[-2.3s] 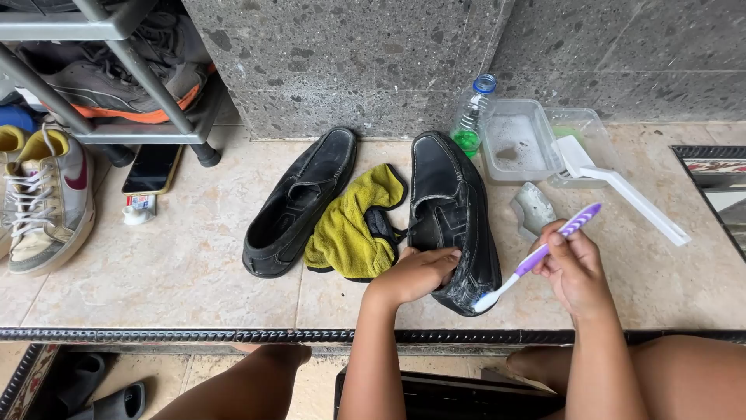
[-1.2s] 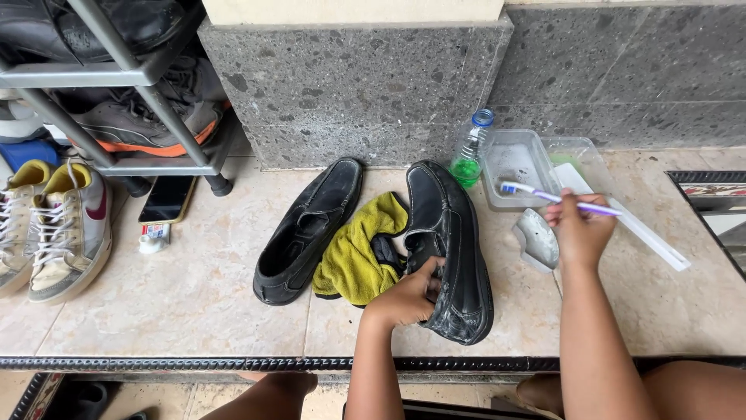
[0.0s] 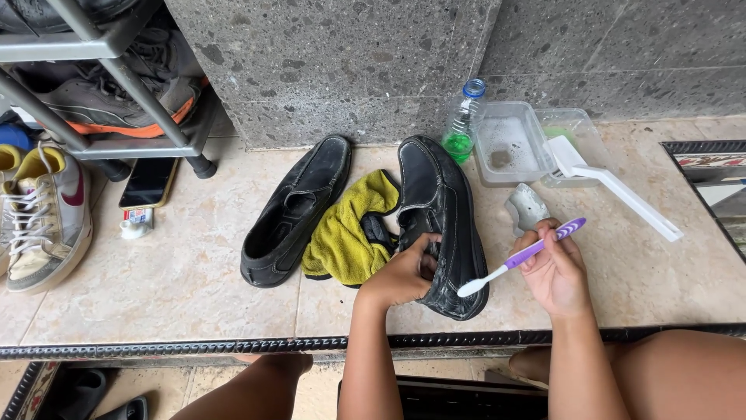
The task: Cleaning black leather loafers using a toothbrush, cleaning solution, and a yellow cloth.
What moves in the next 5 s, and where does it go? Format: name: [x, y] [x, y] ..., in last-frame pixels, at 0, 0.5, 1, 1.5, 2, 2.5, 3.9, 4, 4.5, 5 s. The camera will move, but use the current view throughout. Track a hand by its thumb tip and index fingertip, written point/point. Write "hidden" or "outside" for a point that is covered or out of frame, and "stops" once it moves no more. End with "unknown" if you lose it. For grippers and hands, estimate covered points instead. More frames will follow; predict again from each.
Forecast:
left hand: [445, 289]/[444, 243] [446, 291]/[443, 244] [449, 292]/[446, 244] [449, 291]/[445, 244] [435, 291]/[449, 244] [451, 294]/[446, 246] [457, 296]/[448, 247] [457, 298]/[448, 249] [456, 294]/[446, 246] [452, 289]/[446, 243]
right hand: [551, 233]/[543, 235] [559, 238]/[554, 236] [559, 237]/[552, 234] [537, 243]/[529, 241] [550, 248]/[545, 249] [539, 247]/[529, 249] [540, 251]/[530, 251] [537, 251]/[527, 250] [537, 241]/[528, 243] [544, 238]/[535, 240]

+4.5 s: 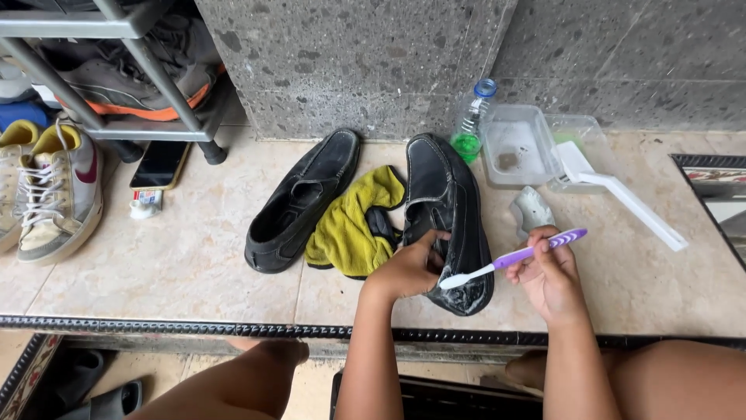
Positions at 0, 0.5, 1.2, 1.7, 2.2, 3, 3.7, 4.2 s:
purple and white toothbrush: [513, 258] [517, 254] [514, 260] [544, 241] [520, 241] [568, 242] [507, 268] [504, 289]
yellow cloth with dark backing: [353, 223] [353, 223] [353, 223] [353, 223] [353, 223] [353, 223] [355, 217] [373, 243]
left hand: [460, 289]/[452, 243] [455, 284]/[452, 240] [455, 285]/[455, 239] [456, 284]/[453, 241] [452, 281]/[450, 241] [464, 258]/[456, 247] [410, 231]/[396, 199] [354, 231]/[354, 231]
right hand: [543, 242]/[533, 244] [550, 239]/[541, 241] [545, 241]/[534, 245] [578, 232]/[569, 234] [551, 229]/[548, 232] [574, 246]/[578, 242] [503, 278]/[495, 242] [523, 273]/[502, 268]

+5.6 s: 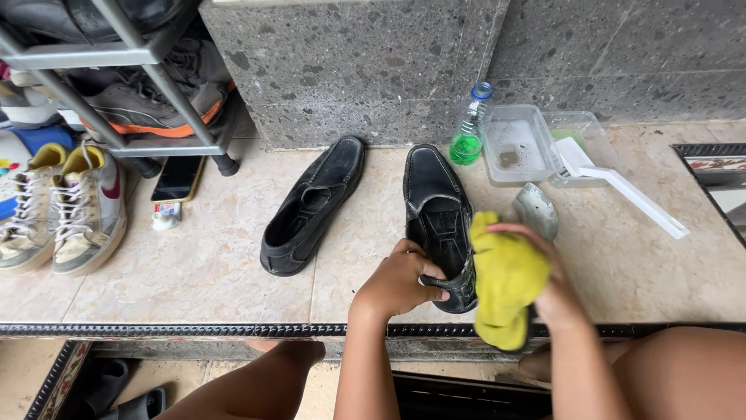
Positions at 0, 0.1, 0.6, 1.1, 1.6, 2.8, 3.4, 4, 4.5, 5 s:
yellow cloth with dark backing: [506, 278] [493, 280] [489, 281] [484, 281] [484, 279] [485, 281] [482, 288] [486, 258] [458, 282] [469, 273]
left hand: [445, 296]/[445, 282] [444, 298]/[444, 281] [445, 300]/[445, 280] [442, 300]/[440, 284] [444, 296]/[440, 280] [452, 298]/[451, 284] [461, 294]/[462, 289] [451, 290]/[453, 287] [441, 278]/[462, 265] [442, 283]/[462, 265]
right hand: [509, 262]/[492, 223] [489, 264]/[476, 228] [489, 262]/[482, 233] [482, 262]/[479, 233] [484, 256]/[480, 237] [481, 265]/[502, 240] [475, 275]/[495, 258] [488, 250]/[498, 217] [443, 279]/[456, 252] [451, 281]/[465, 238]

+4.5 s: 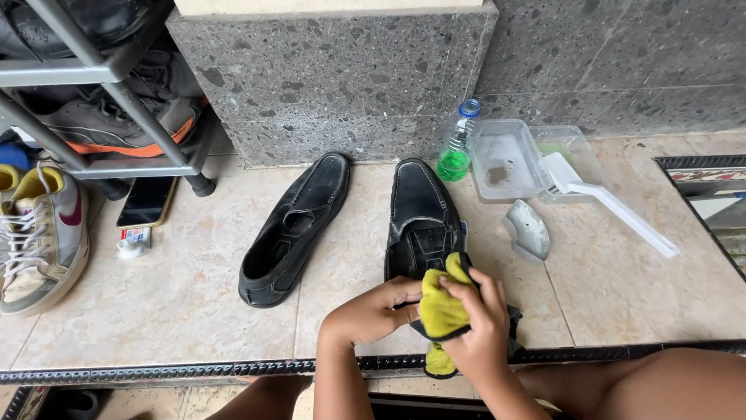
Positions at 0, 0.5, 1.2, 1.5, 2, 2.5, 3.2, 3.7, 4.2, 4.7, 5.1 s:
yellow cloth with dark backing: [446, 310] [457, 300] [456, 301] [453, 302] [449, 300] [450, 298] [451, 297] [459, 297] [450, 293] [456, 293] [458, 295]
left hand: [428, 310]/[451, 294] [430, 314]/[451, 292] [426, 307]/[446, 288] [416, 304]/[440, 283] [413, 300]/[432, 275] stops
right hand: [431, 309]/[444, 280] [439, 309]/[453, 264] [444, 318]/[450, 270] [448, 324]/[442, 273] [443, 302]/[445, 275] [440, 299]/[446, 272] [439, 298]/[445, 270] [445, 312]/[451, 264] [437, 307]/[452, 261] [439, 316]/[453, 259] [443, 319]/[450, 258]

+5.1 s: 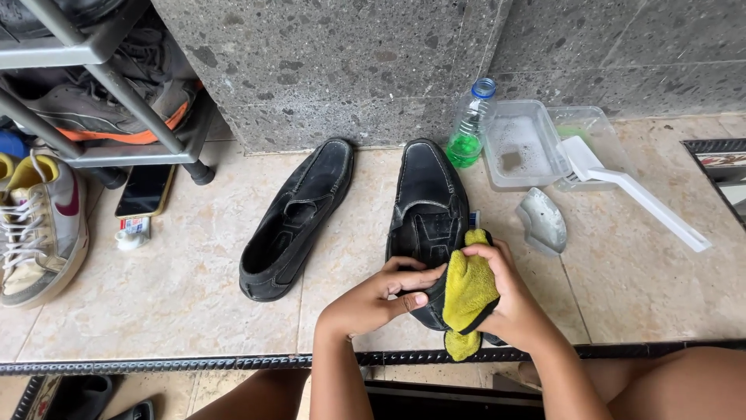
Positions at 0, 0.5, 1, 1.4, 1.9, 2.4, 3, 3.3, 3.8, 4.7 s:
black leather loafer: [428, 226] [429, 225] [429, 230] [424, 227] [419, 229] [416, 225] [410, 220] stops
yellow cloth with dark backing: [470, 293] [466, 293] [468, 290] [462, 289] [469, 286] [456, 286] [455, 243] [451, 218] [453, 266] [448, 233]
left hand: [424, 301]/[443, 271] [422, 298]/[441, 269] [421, 300]/[436, 255] [418, 290]/[427, 251] [414, 291]/[431, 279] [404, 274]/[423, 260] [422, 248]/[409, 207] [421, 247]/[414, 209] [411, 242]/[407, 208] [409, 247]/[407, 210]
right hand: [453, 318]/[462, 254] [446, 326]/[461, 252] [461, 288]/[467, 259] [466, 295]/[459, 266] [455, 287]/[464, 259] [436, 300]/[452, 251] [450, 254]/[451, 207] [435, 212]/[450, 188] [438, 268]/[448, 230] [435, 230]/[454, 204]

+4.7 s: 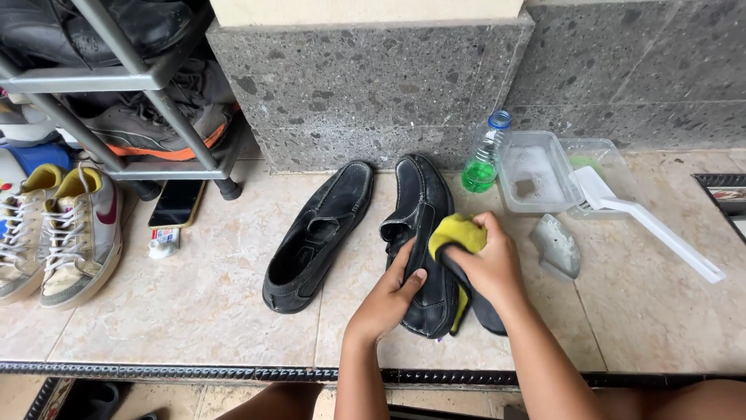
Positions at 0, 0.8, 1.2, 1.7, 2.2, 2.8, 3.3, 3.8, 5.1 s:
black leather loafer: [421, 244] [422, 243] [422, 244] [421, 244] [421, 245] [420, 248] [433, 253] [437, 247] [421, 234]
yellow cloth with dark backing: [460, 257] [459, 245] [470, 298] [464, 275] [468, 280] [481, 265] [487, 247] [489, 250] [482, 308]
left hand: [424, 268]/[422, 233] [429, 268]/[430, 235] [428, 265]/[427, 235] [425, 265]/[427, 236] [429, 264]/[428, 234] [424, 271]/[426, 237] [435, 311]/[454, 273] [421, 303]/[449, 273] [394, 255]/[382, 232]
right hand: [448, 253]/[466, 228] [438, 234]/[451, 220] [451, 298]/[454, 264] [445, 269]/[466, 230] [445, 266]/[452, 240] [476, 235]/[490, 218] [491, 224]/[496, 196] [491, 226]/[500, 197] [430, 299]/[443, 270]

